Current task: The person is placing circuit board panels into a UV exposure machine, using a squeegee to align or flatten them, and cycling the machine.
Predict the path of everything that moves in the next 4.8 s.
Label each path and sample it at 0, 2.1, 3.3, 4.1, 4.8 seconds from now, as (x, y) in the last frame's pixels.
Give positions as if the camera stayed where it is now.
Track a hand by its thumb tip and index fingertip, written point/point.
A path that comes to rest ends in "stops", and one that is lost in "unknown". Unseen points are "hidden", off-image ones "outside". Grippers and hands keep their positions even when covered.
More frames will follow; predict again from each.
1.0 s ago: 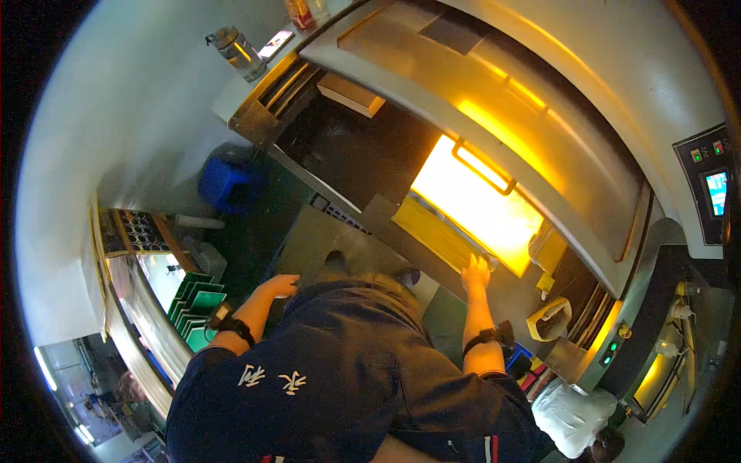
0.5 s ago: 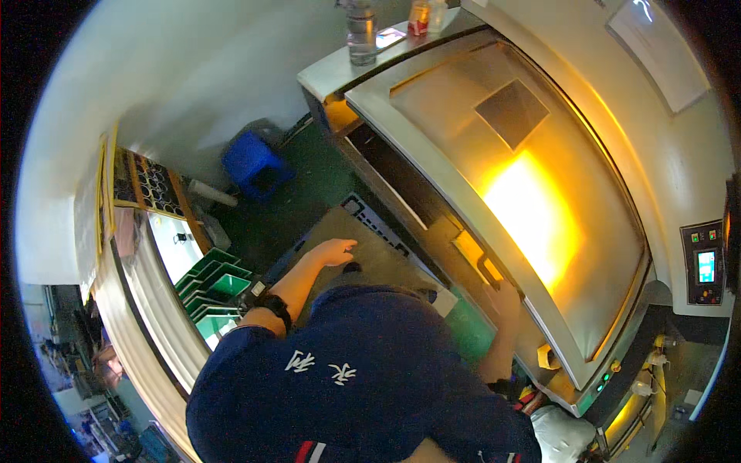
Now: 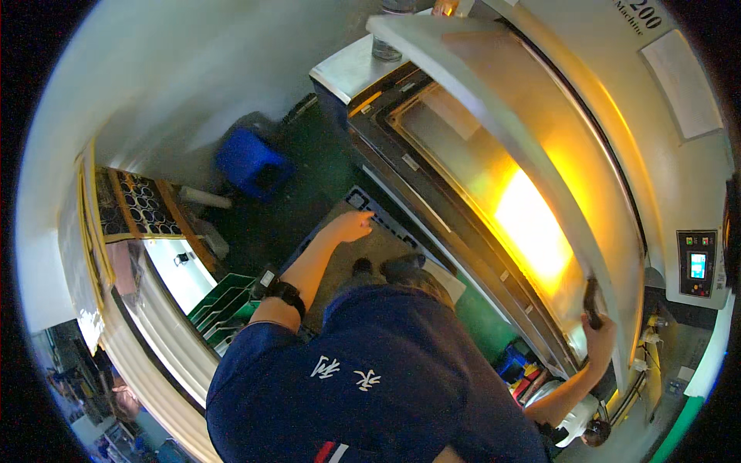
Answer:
metal-framed translucent exposure lid: (538, 174) (580, 34) stops
small dark circuit panel: (463, 102) (488, 160) (217, 373) hidden hidden
left hand: (370, 229)/(372, 214) (435, 146)/(452, 141) (371, 279)/(383, 291) (376, 97)/(390, 82) (380, 106)/(392, 91)
right hand: (585, 317)/(594, 324) (412, 277)/(434, 276) (328, 341)/(334, 329) (400, 234)/(402, 232) (488, 200)/(508, 194)

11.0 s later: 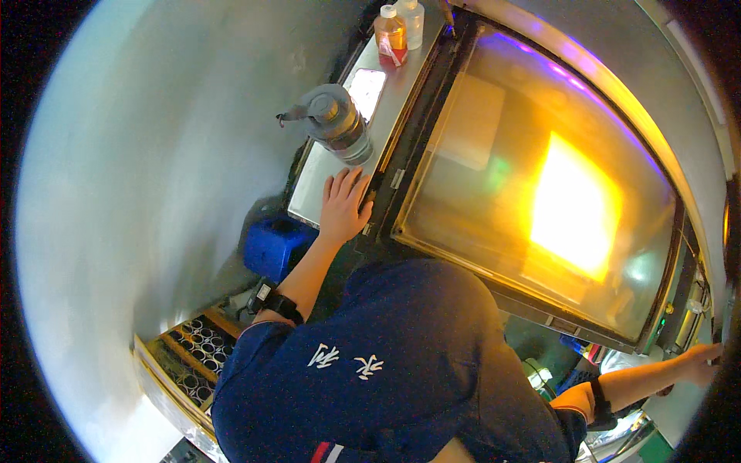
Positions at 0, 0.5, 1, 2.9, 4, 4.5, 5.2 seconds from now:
metal-framed translucent exposure lid: hidden hidden hidden (585, 230) (559, 211) (561, 204) (547, 173)
left hand: (369, 203)/(367, 175) (366, 204)/(365, 177) (361, 206)/(359, 185) (533, 300)/(541, 279) (543, 305)/(543, 285) (519, 297)/(526, 273) (358, 156)/(306, 147)

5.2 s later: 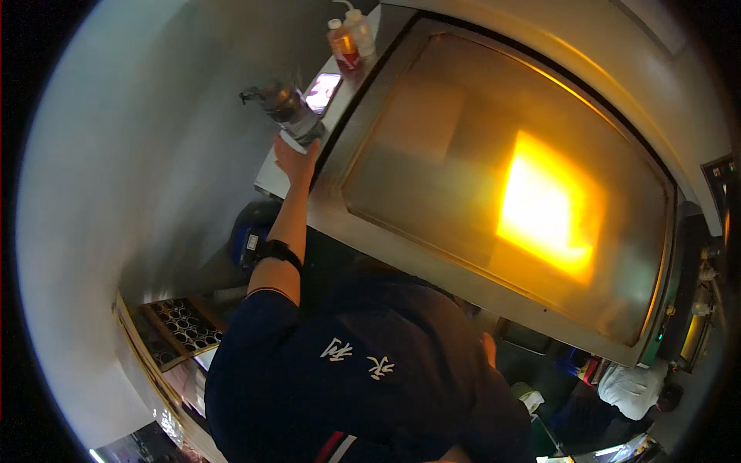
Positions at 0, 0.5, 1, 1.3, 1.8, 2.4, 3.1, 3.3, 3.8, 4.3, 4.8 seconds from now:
metal-framed translucent exposure lid: hidden hidden hidden hidden (524, 150) (512, 178) (517, 151) (530, 142) (551, 98) (535, 96) (523, 92)
large grey panel with yellow edge: hidden hidden hidden hidden (488, 126) (488, 126) (488, 126) (488, 126) (481, 168) (466, 172) (459, 163)
left hand: (319, 142)/(279, 135) (328, 144)/(294, 136) (325, 146)/(292, 134) (342, 216)/(314, 201) (321, 310)/(313, 307) (342, 256)/(346, 253) (448, 196)/(424, 180) (447, 191)/(419, 173) (426, 186)/(393, 164) (415, 185)/(399, 171) (410, 186)/(410, 186)
right hand: (490, 332)/(486, 329) (470, 316)/(472, 313) (474, 290)/(476, 284) (520, 250)/(524, 241) (544, 241)/(563, 224) (532, 328)/(548, 325) (637, 323)/(657, 315) (668, 316)/(683, 311) (701, 284)/(714, 287) (686, 298)/(705, 282) (521, 282)/(542, 281)

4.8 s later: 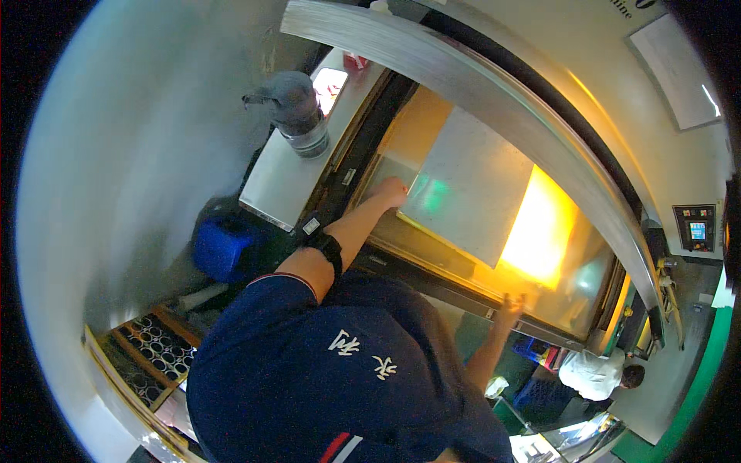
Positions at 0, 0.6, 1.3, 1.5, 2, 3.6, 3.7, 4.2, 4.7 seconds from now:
large grey panel with yellow edge: (469, 188) (445, 193) (434, 432) outside outside outside stops
left hand: (401, 194)/(400, 193) (391, 229)/(395, 218) (416, 328)/(415, 329) (405, 351)/(407, 348) (369, 323)/(379, 315) (301, 206)/(322, 190) (302, 206)/(322, 190) (300, 223)/(324, 205) (303, 234)/(333, 218)
right hand: (507, 293)/(524, 291) (485, 273)/(481, 274) (363, 429)/(360, 420) (314, 438)/(314, 430) (314, 436)/(319, 428) (328, 340)/(328, 332) (327, 338)/(328, 329) (319, 297)/(325, 292) (322, 311)/(330, 309)

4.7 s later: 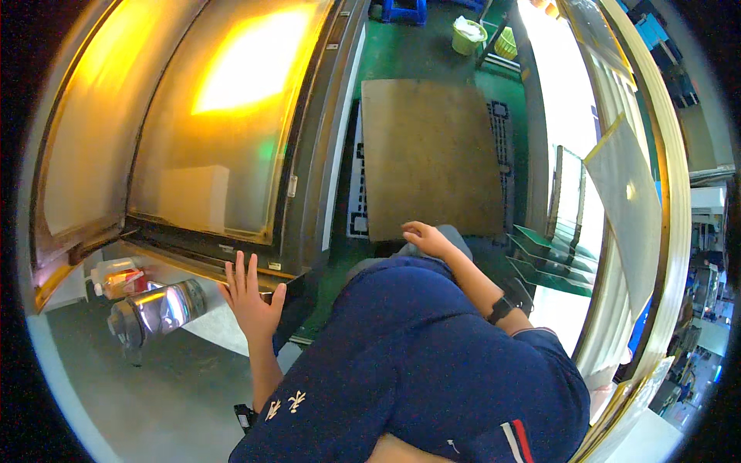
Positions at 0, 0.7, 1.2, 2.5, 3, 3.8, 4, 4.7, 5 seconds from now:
left hand: (283, 285)/(253, 257) (253, 276)/(236, 259) (256, 280)/(242, 262) (259, 277)/(244, 261) (259, 341)/(250, 327) (260, 342)/(259, 330) (258, 347)/(261, 335) (264, 332)/(261, 329) (282, 306)/(255, 293)
right hand: (403, 237)/(402, 228) (425, 266)/(421, 261) (418, 274)/(411, 270) (421, 271)/(415, 267) (365, 260)/(362, 253) (328, 263)/(332, 259) (329, 260)/(332, 256) (354, 241)/(356, 236) (361, 222)/(363, 220)

